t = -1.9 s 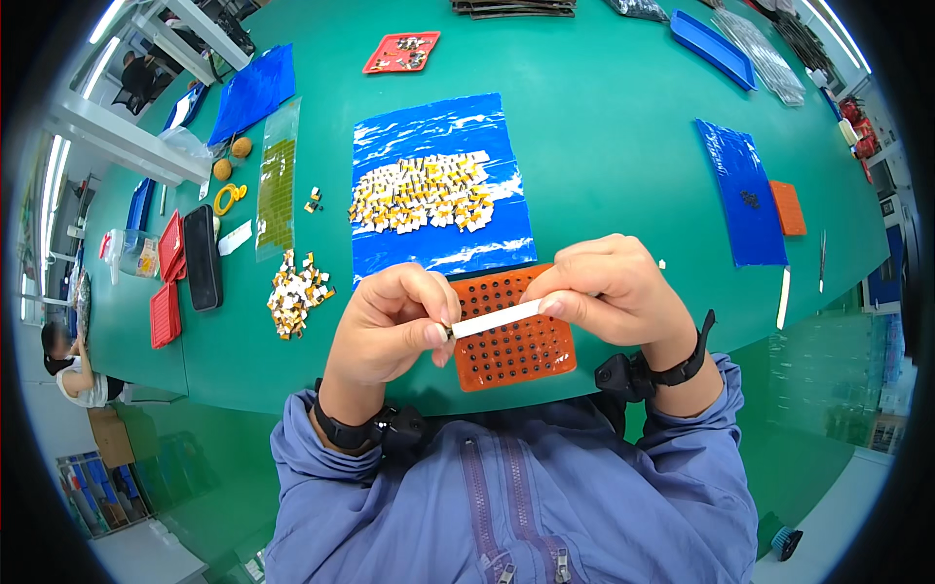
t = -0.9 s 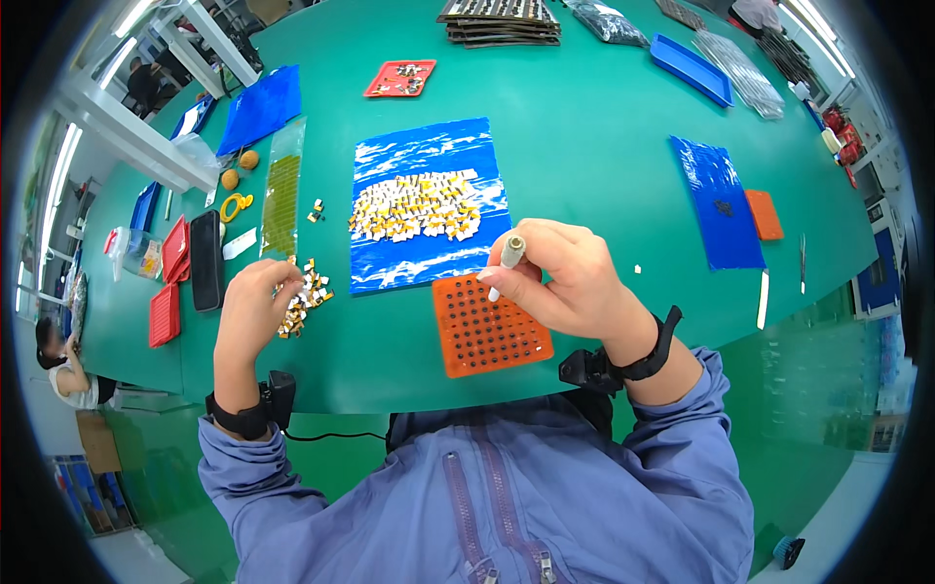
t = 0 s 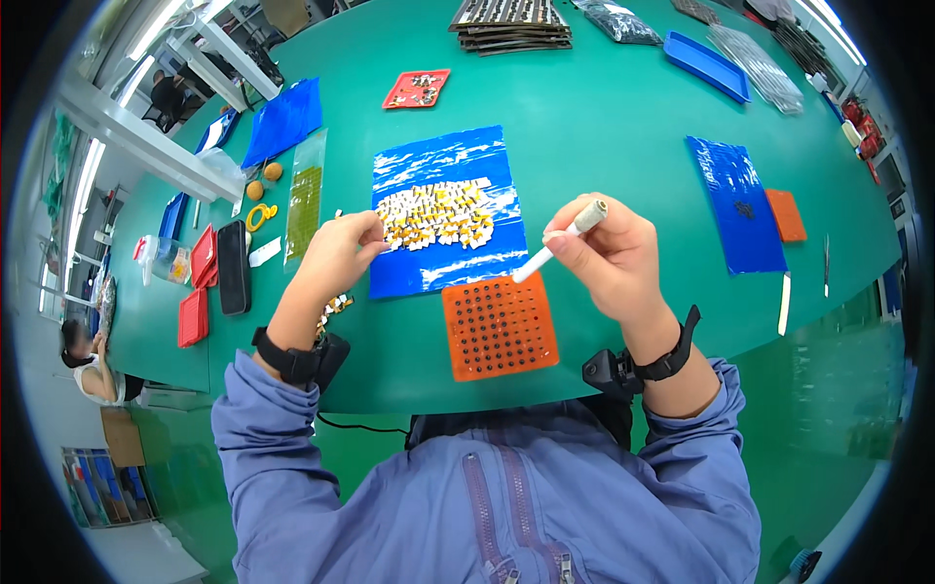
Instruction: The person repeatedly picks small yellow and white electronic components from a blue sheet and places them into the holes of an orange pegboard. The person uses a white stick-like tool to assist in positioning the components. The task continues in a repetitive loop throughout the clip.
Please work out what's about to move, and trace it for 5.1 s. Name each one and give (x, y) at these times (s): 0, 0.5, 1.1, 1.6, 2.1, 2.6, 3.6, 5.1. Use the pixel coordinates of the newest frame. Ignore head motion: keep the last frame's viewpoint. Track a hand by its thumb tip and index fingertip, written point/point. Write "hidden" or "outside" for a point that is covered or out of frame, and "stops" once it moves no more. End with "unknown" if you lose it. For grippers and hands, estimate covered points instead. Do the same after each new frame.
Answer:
white stick tool: (555, 245) (507, 274) (504, 283) (501, 287) (499, 285) (539, 272) (555, 250) (549, 249)
small yellow and white component: hidden (428, 300) (434, 308) (434, 308) (430, 306) (427, 278) hidden hidden
left hand: (383, 248)/(376, 240) (415, 296)/(414, 290) (425, 302)/(421, 300) (425, 303)/(424, 300) (424, 302)/(422, 299) (421, 272)/(418, 273) (355, 268)/(350, 258) (400, 270)/(395, 265)
right hand: (548, 244)/(554, 241) (530, 281)/(523, 261) (527, 272)/(523, 263) (521, 282)/(524, 273) (521, 281)/(519, 268) (532, 282)/(538, 269) (550, 245)/(557, 236) (551, 249)/(551, 243)

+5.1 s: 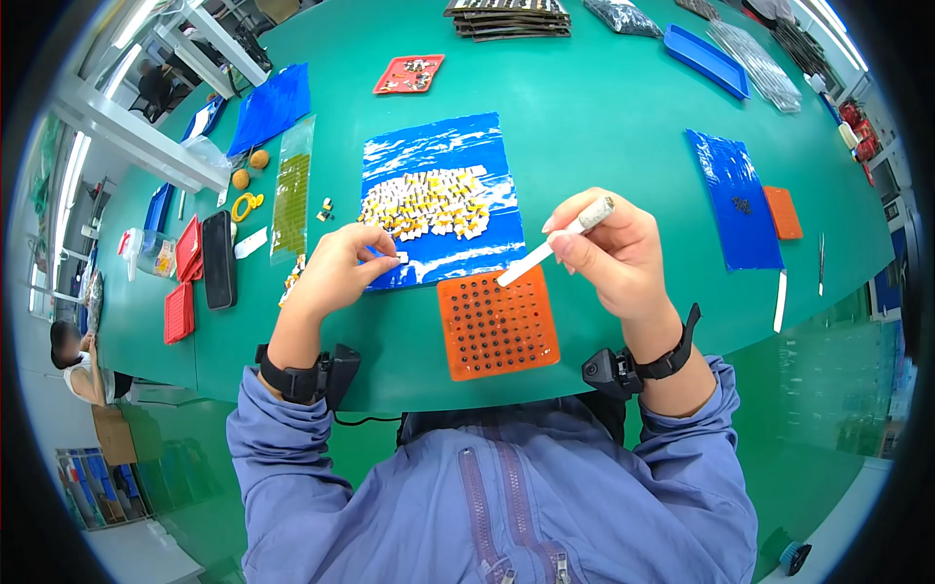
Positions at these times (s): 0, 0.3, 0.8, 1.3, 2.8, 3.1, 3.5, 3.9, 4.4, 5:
white stick tool: (554, 244) (532, 262) (512, 280) (510, 281) (514, 277) (525, 249) (558, 259) (512, 293) (537, 264) (510, 274)
small yellow and white component: hidden (408, 288) (431, 311) (431, 311) (438, 295) hidden hidden hidden hidden hidden
small yellow and white component: (402, 258) (401, 257) (401, 257) (401, 257) (401, 257) (401, 257) (402, 254) (409, 262) (425, 281) (428, 298)
left hand: (392, 261)/(387, 257) (403, 279)/(396, 275) (420, 308)/(419, 299) (420, 308)/(418, 302) (433, 300)/(427, 291) (349, 270)/(346, 264) (402, 260)/(399, 249) (420, 262)/(412, 253) (421, 281)/(412, 275) (416, 295)/(416, 290)
right hand: (556, 244)/(556, 237) (548, 269)/(545, 251) (537, 283)/(531, 264) (531, 277)/(527, 263) (529, 274)/(522, 267) (542, 257)/(540, 248) (551, 250)/(564, 252) (492, 317)/(516, 297) (545, 277)/(545, 256) (534, 275)/(531, 259)

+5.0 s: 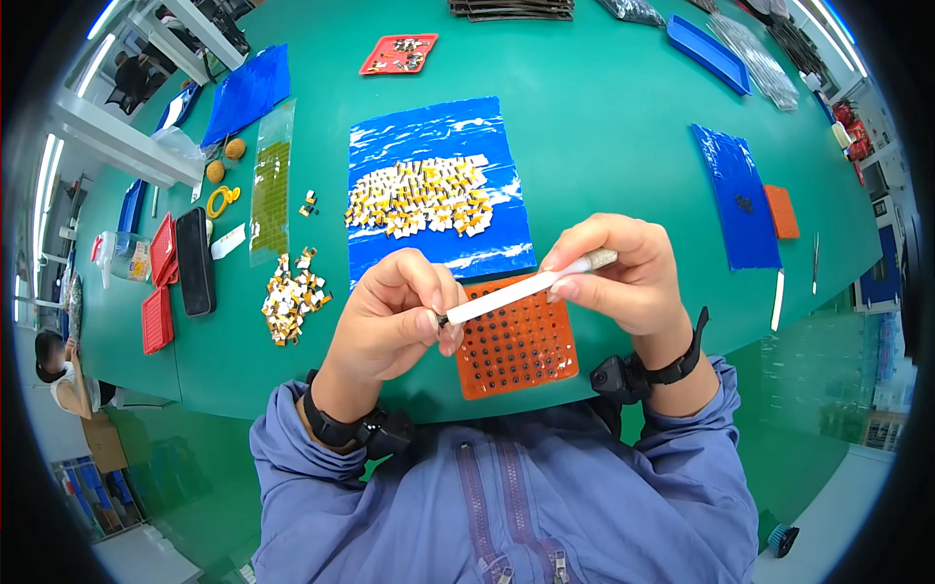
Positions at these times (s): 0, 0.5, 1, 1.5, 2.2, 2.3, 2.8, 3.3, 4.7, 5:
white stick tool: (530, 286) (527, 290) (524, 292) (528, 294) (569, 286) (589, 310) (559, 351) (593, 285) (532, 291) (529, 295)
small yellow and white component: (441, 318) (442, 319) (445, 321) (448, 322) (438, 272) (436, 269) (427, 261) hidden hidden hidden
right hand: (556, 288)/(554, 269) (549, 283)/(546, 273) (544, 293)/(544, 277) (547, 296)/(543, 280) (558, 302)/(567, 287) (555, 326)/(575, 310) (535, 374)/(560, 339) (573, 289)/(590, 283) (555, 292)/(551, 275) (552, 286)/(547, 273)

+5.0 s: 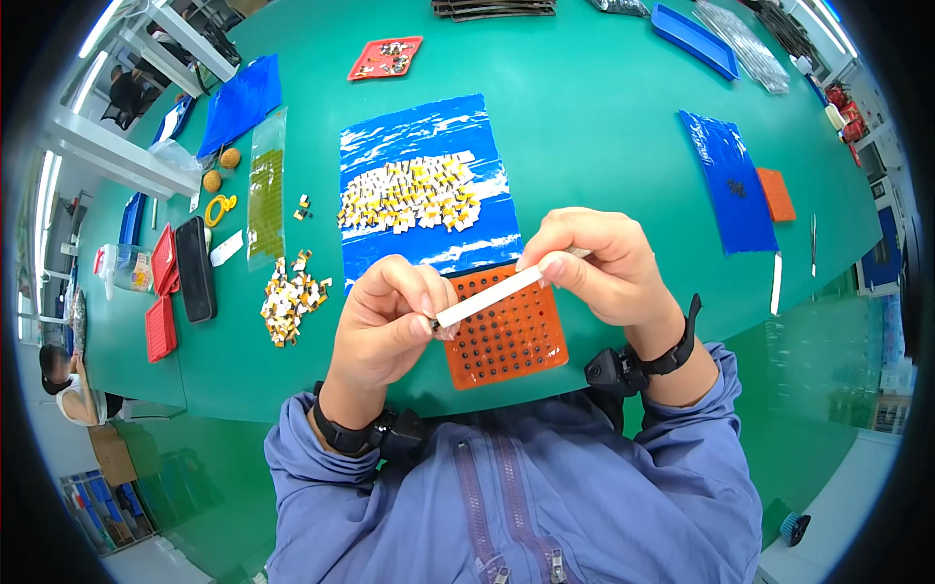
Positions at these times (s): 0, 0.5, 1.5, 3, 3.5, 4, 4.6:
white stick tool: (513, 283) (508, 290) (586, 287) (585, 235) (570, 237) (559, 242) (529, 267)
small yellow and white component: (434, 324) (428, 307) (417, 275) hidden hidden hidden hidden
small yellow and white component: hidden hidden hidden hidden (401, 226) (391, 234) (414, 258)
right hand: (535, 273)/(529, 261) (529, 280)/(529, 272) (552, 303)/(569, 287) (579, 232)/(580, 220) (571, 237)/(570, 225) (564, 245)/(562, 234) (548, 281)/(546, 257)

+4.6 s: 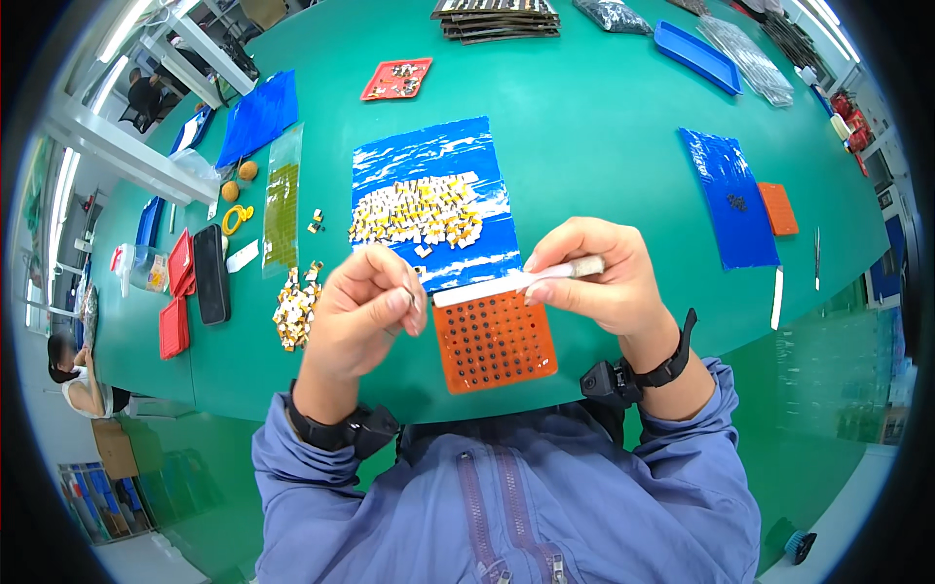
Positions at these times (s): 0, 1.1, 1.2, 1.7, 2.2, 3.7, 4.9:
white stick tool: (519, 280) (505, 299) (506, 301) (504, 305) (501, 306) (553, 286) (549, 262)
small yellow and white component: (421, 272) (421, 272) (421, 272) (421, 272) (421, 272) (421, 272) (407, 256)
small yellow and white component: (412, 298) (429, 332) (429, 332) (431, 336) (426, 334) hidden hidden
left hand: (401, 293)/(397, 286) (421, 327)/(417, 320) unknown
right hand: (536, 293)/(535, 271) (523, 295)/(523, 285) (523, 298)/(526, 286) (522, 304)/(521, 289) (524, 298)/(521, 292) (526, 296)/(552, 287) (562, 263)/(559, 247)

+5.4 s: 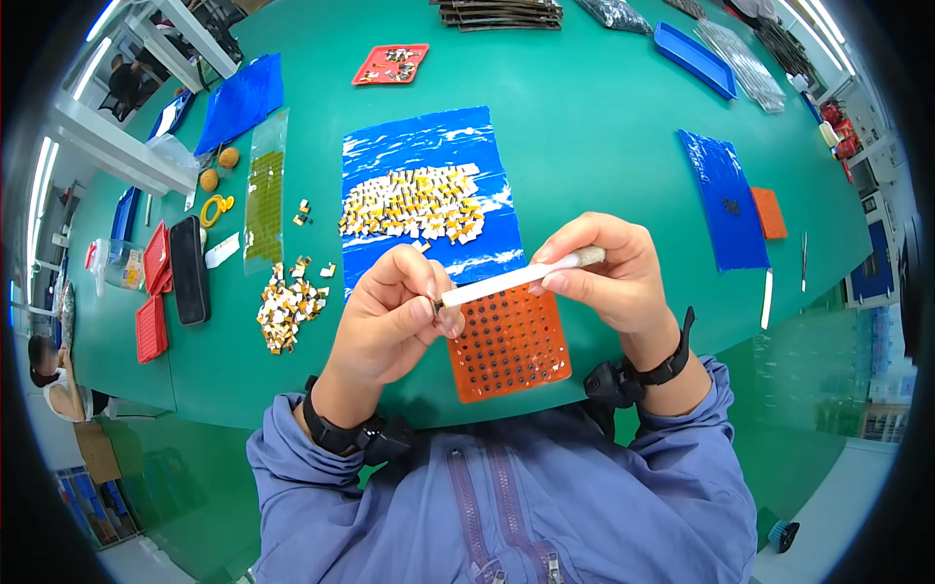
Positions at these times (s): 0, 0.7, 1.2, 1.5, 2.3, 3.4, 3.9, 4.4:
white stick tool: (523, 276) (524, 287) (520, 292) (518, 293) (518, 291) (579, 294) (584, 264) (562, 268)
small yellow and white component: (419, 245) (419, 245) (419, 245) (419, 245) (419, 245) (419, 245) (425, 243) (439, 278)
left hand: (420, 300)/(419, 294) (427, 312)/(426, 303) (428, 311)/(424, 303) (427, 311)/(422, 303) (428, 298)/(424, 294) (308, 276)/(306, 272) (416, 247)/(406, 238) (418, 268)/(419, 262)
right hand: (549, 281)/(546, 261) (544, 286)/(539, 274) (543, 290)/(539, 277) (542, 294)/(539, 276) (545, 292)/(543, 281) (559, 302)/(587, 298) (575, 251)/(586, 254) (576, 271)/(575, 253)

